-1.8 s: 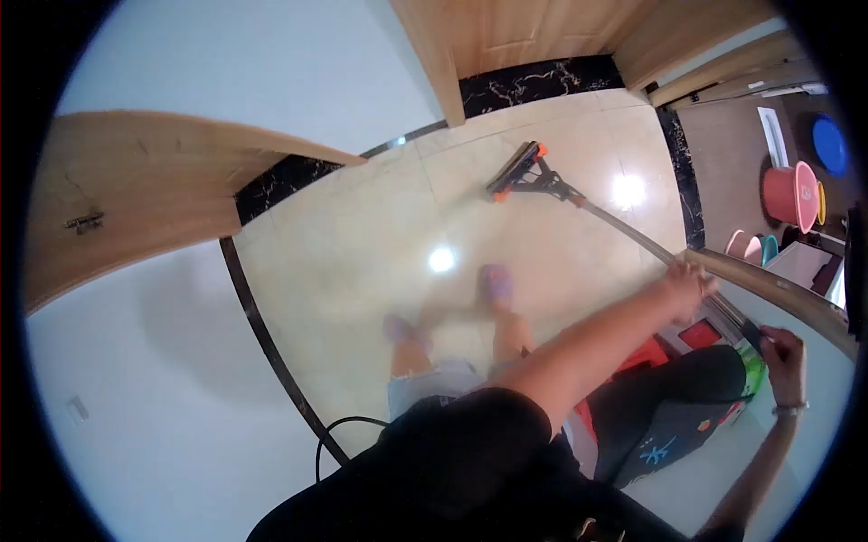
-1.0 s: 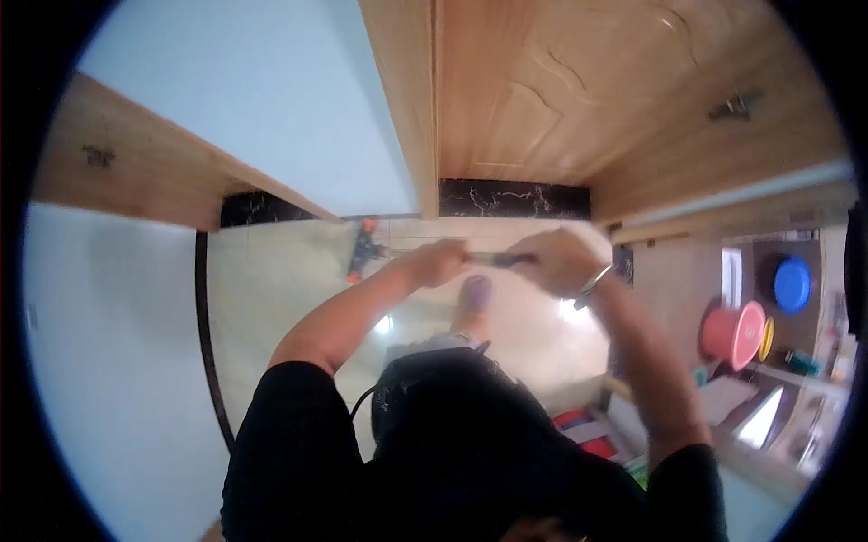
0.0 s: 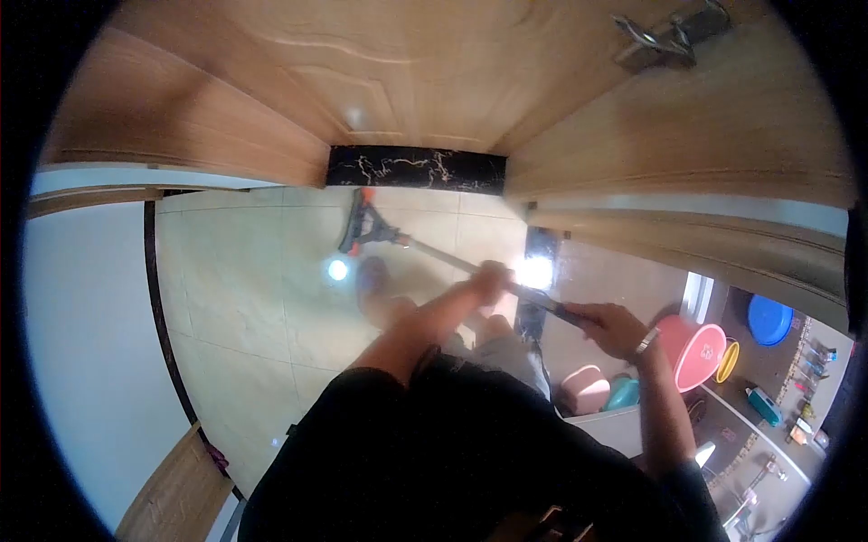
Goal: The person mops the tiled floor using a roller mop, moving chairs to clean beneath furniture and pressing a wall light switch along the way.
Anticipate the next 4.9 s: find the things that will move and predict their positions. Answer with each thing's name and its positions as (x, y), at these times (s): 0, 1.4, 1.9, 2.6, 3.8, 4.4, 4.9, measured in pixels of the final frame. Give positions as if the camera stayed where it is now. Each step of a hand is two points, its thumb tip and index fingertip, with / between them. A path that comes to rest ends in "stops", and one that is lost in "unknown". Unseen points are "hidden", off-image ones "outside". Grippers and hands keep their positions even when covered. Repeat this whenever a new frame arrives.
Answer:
roller mop with metal handle and gray-orange head: (445, 256) (274, 309) (516, 318) (361, 350) (539, 338) (301, 441) (292, 438)
left hand: (505, 289)/(508, 288) (353, 354)/(331, 337) (489, 424)/(474, 418) (479, 453)/(476, 449) (505, 430)/(499, 426) (342, 421)/(314, 408) (306, 404)/(282, 395)
right hand: (584, 326)/(569, 311) (349, 315)/(342, 296) (702, 354)/(698, 343) (457, 332)/(448, 318) (706, 352)/(700, 333) (366, 432)/(346, 418) (287, 433)/(283, 422)

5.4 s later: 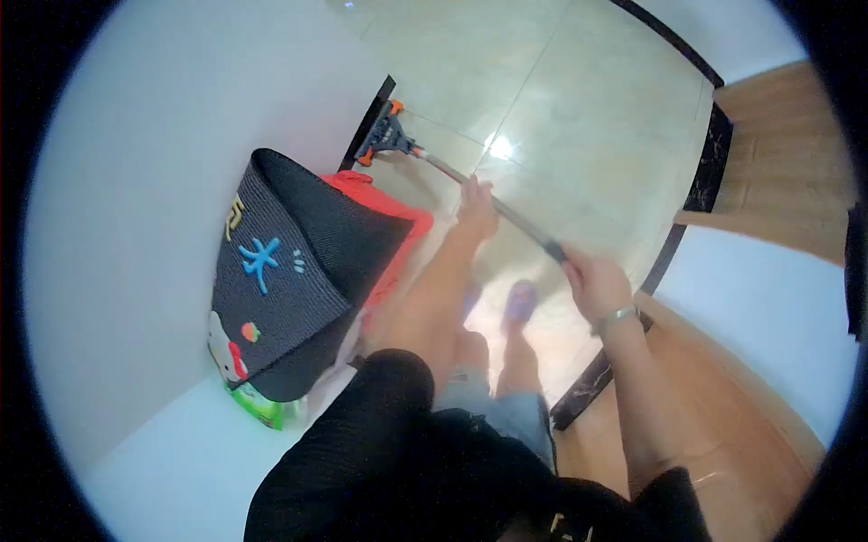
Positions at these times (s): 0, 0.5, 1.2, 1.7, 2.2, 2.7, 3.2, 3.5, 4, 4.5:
roller mop with metal handle and gray-orange head: (450, 172) (553, 340) (419, 415) (413, 479) (419, 506) (423, 509) (426, 486) (449, 463) (413, 500) (395, 510)
left hand: (497, 213)/(493, 189) (576, 409)/(591, 391) (446, 448)/(454, 437) (437, 498)/(438, 490) (434, 526)/(438, 517) (434, 522)/(438, 520) (420, 495)/(423, 492) (433, 463)/(451, 461) (402, 505)/(414, 505) (388, 518)/(392, 516)
right hand: (570, 269)/(567, 250) (632, 489)/(634, 469) (437, 530)/(441, 514) outside outside outside outside (436, 493)/(445, 484) outside outside

